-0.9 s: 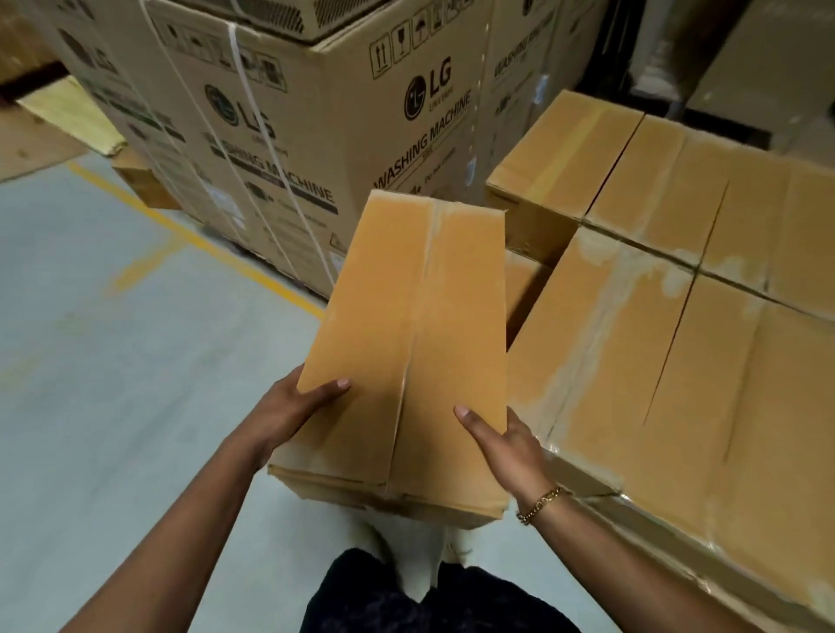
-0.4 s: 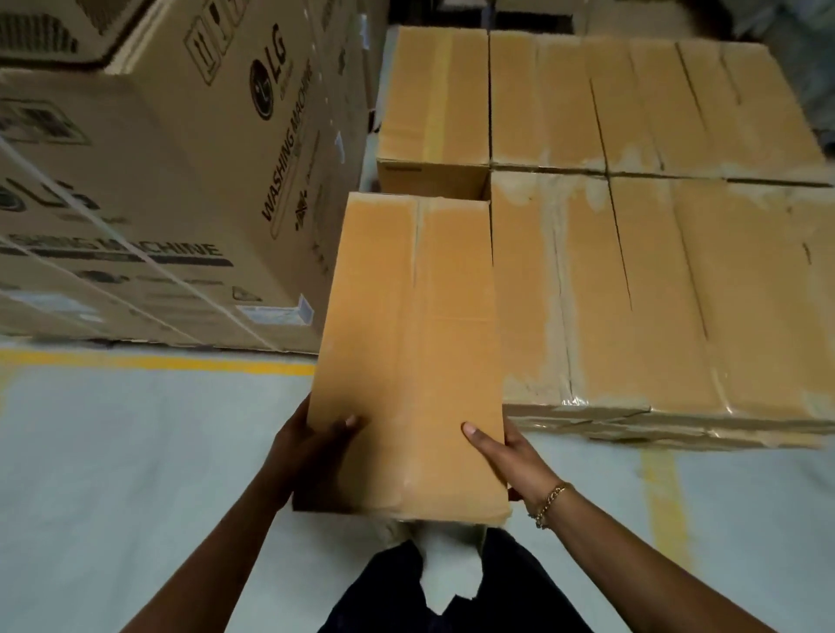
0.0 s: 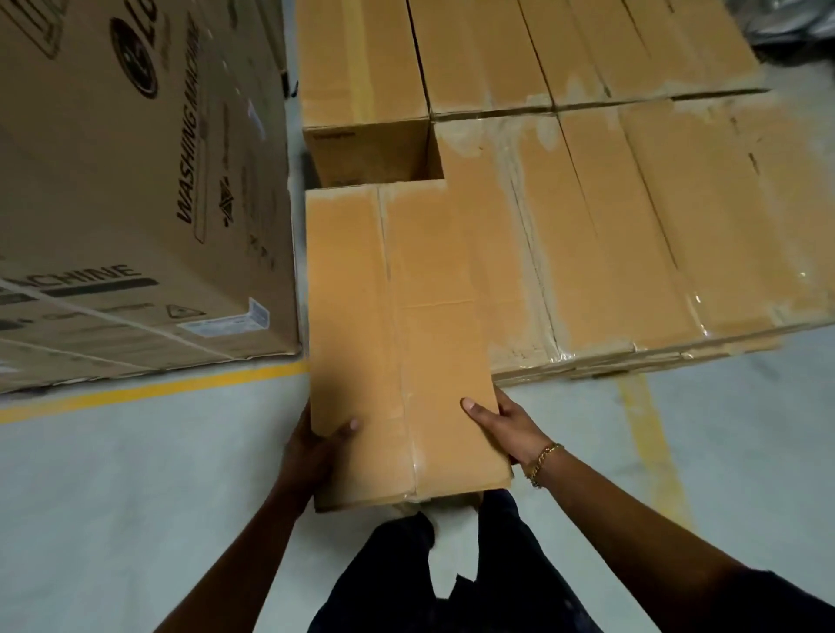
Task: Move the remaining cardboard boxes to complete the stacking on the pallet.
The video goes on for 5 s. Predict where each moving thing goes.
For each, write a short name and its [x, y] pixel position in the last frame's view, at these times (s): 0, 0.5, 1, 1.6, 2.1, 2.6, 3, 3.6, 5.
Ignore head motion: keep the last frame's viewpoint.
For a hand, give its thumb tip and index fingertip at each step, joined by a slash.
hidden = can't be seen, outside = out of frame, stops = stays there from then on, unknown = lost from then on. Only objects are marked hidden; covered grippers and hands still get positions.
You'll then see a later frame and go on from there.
brown taped cardboard box: [398, 333] [398, 333] [398, 334] [392, 297] [387, 268] [387, 263] [387, 257] stops
left hand: [358, 418]/[330, 390] [368, 420]/[331, 395] [381, 520]/[318, 432] [375, 454]/[314, 388] [369, 417]/[312, 352] [369, 411]/[313, 348] [368, 403]/[312, 339] [366, 398]/[310, 337] [361, 396]/[314, 351]
right hand: [460, 401]/[468, 387] [463, 409]/[475, 393] [465, 497]/[505, 401] [472, 439]/[503, 355] [463, 397]/[496, 322] [464, 392]/[494, 321] [466, 387]/[494, 326] [466, 384]/[493, 333] [483, 378]/[494, 334]

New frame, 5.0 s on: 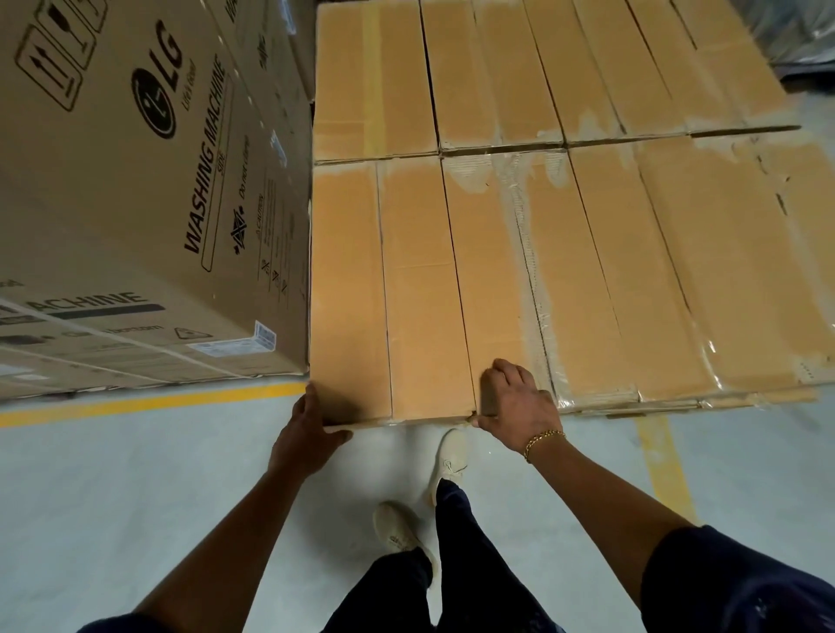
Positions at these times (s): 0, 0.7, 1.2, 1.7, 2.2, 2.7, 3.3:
left hand: [350, 431]/[307, 381] [464, 442]/[430, 382] [482, 425]/[457, 375] [500, 420]/[460, 370] [629, 423]/[588, 361] [649, 403]/[606, 349] [650, 401]/[602, 357]
right hand: [474, 421]/[489, 374] [597, 426]/[635, 373] [627, 403]/[649, 370] [638, 407]/[653, 362] [724, 394]/[744, 335] [730, 395]/[738, 347] [743, 391]/[747, 339]

